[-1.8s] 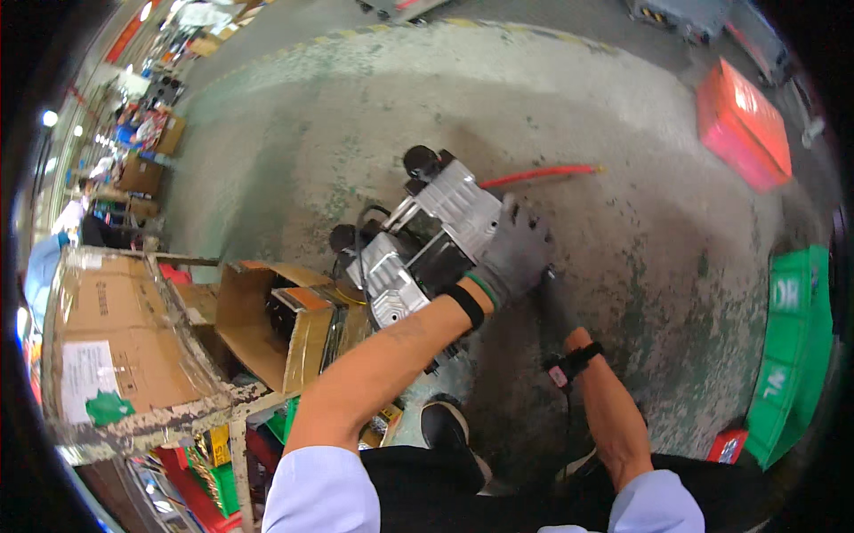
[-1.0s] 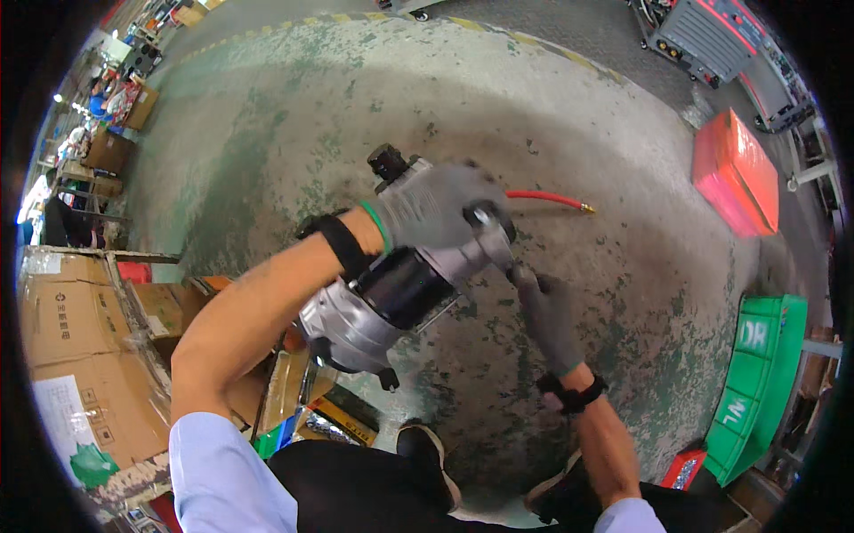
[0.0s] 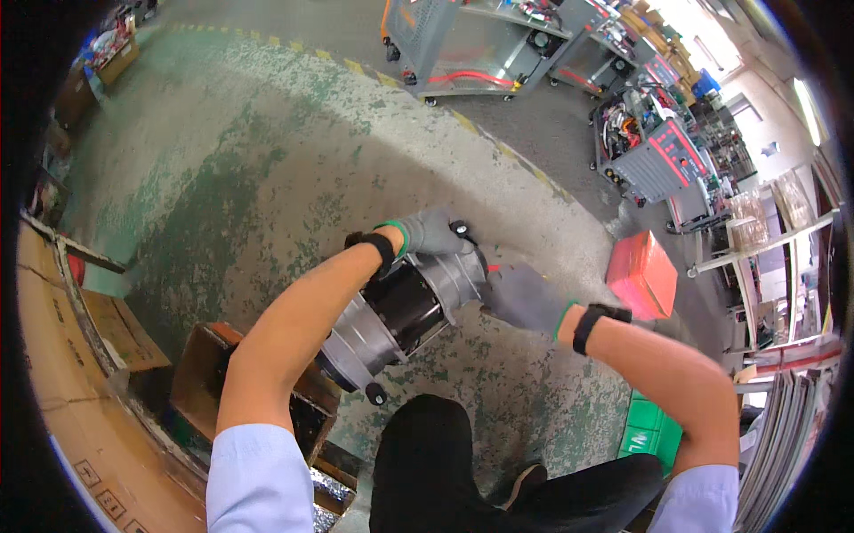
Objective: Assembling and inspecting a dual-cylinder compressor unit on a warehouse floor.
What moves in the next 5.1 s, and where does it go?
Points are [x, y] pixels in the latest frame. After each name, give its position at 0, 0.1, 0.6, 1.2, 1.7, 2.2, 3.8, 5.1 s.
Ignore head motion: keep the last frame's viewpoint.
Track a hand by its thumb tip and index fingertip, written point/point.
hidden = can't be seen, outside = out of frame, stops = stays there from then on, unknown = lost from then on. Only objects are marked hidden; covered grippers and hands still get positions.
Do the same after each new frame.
silver and black compressor unit with red hose: [400, 306] [400, 306] [392, 297] [381, 276] [388, 272] [387, 284] stops
black rubber foot with threaded stud: [486, 306] [486, 307] [478, 289] [463, 258] [479, 223] hidden hidden [463, 248]
left hand: [468, 249]/[465, 241] [467, 249]/[463, 241] [454, 238]/[456, 228] [435, 212]/[415, 201] [386, 329]/[373, 313] [373, 321]/[367, 328] [369, 314]/[363, 325] [369, 304]/[366, 311]
right hand: [481, 303]/[493, 290] [486, 305]/[496, 293] [473, 294]/[475, 274] [450, 275]/[452, 269] [460, 216]/[456, 234] [464, 204]/[456, 235] [475, 194]/[461, 227] [459, 240]/[469, 253]

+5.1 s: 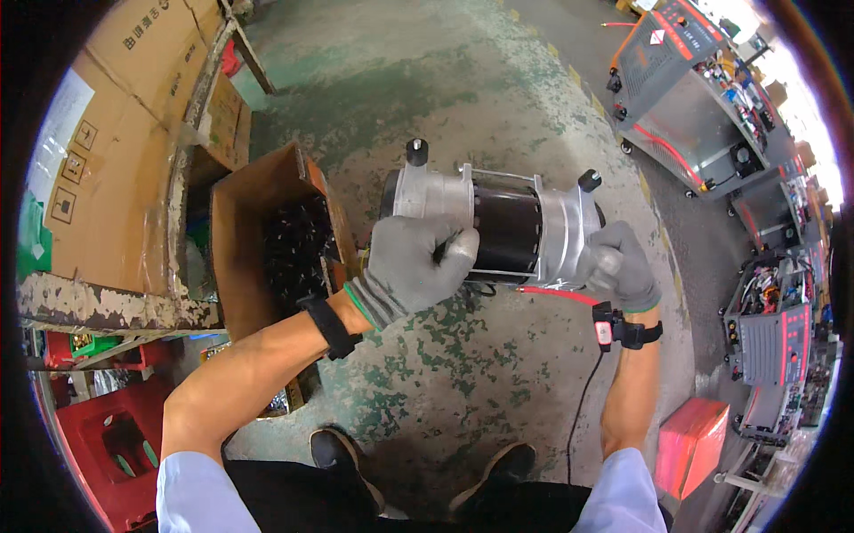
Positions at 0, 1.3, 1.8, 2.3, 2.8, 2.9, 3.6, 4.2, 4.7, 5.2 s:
silver and black compressor unit with red hose: [502, 229] [493, 224] [505, 222] [499, 225] [492, 223] [500, 224] [486, 226] [482, 229] stops
left hand: [466, 236]/[457, 245] [455, 243]/[451, 239] [471, 235]/[464, 233] [463, 239]/[455, 242] [448, 230]/[436, 238] [458, 226]/[446, 236] [480, 232]/[465, 240] stops
right hand: [594, 247]/[591, 273] [585, 238]/[581, 251] [627, 228]/[605, 245] [565, 261]/[565, 264] [597, 224]/[590, 239] [587, 254]/[592, 243] [602, 277]/[616, 261] [605, 275]/[624, 257] [604, 274]/[608, 252] [601, 277]/[618, 257]

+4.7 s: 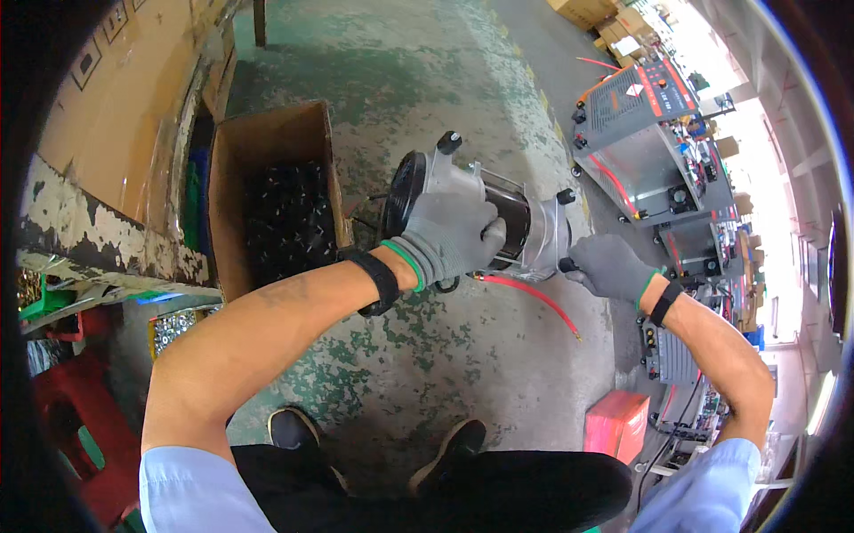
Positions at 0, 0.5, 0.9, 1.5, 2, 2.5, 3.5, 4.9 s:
left hand: [501, 226]/[479, 230] [504, 225]/[481, 227] [505, 225]/[482, 228] [501, 228]/[480, 231] [504, 227]/[480, 229] [498, 228]/[475, 231] [447, 241]/[435, 228] [440, 239]/[412, 233]
right hand: [573, 275]/[575, 259] [569, 277]/[581, 264] [566, 265]/[583, 262] [565, 261]/[578, 267] [567, 273]/[580, 267] [565, 270]/[576, 265] [568, 260]/[575, 267] [550, 271]/[560, 271]

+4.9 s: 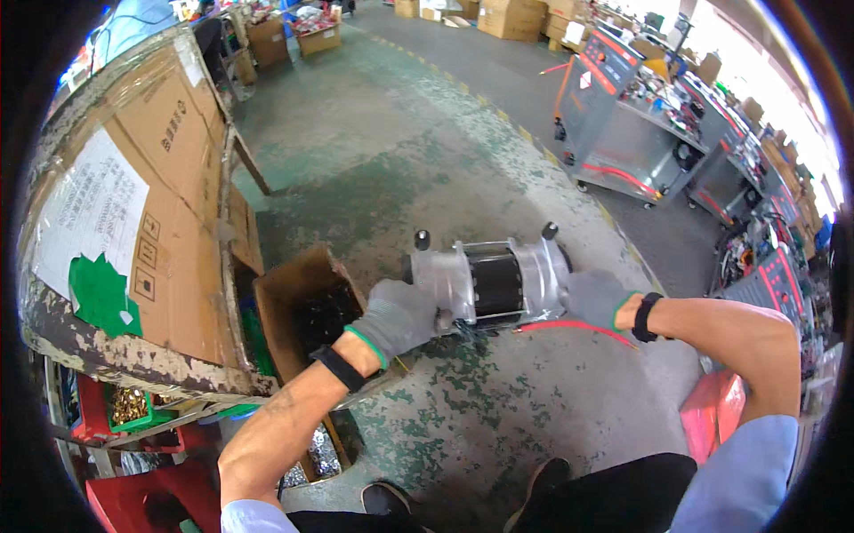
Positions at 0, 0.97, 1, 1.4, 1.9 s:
left hand: [443, 319]/[422, 321] [454, 323]/[425, 312] [452, 319]/[420, 310] [427, 242]/[404, 235] [426, 246]/[419, 233]
right hand: [564, 304]/[577, 298] [562, 287]/[575, 285] [560, 279]/[573, 275] [537, 236]/[550, 229] [540, 230]/[549, 233]

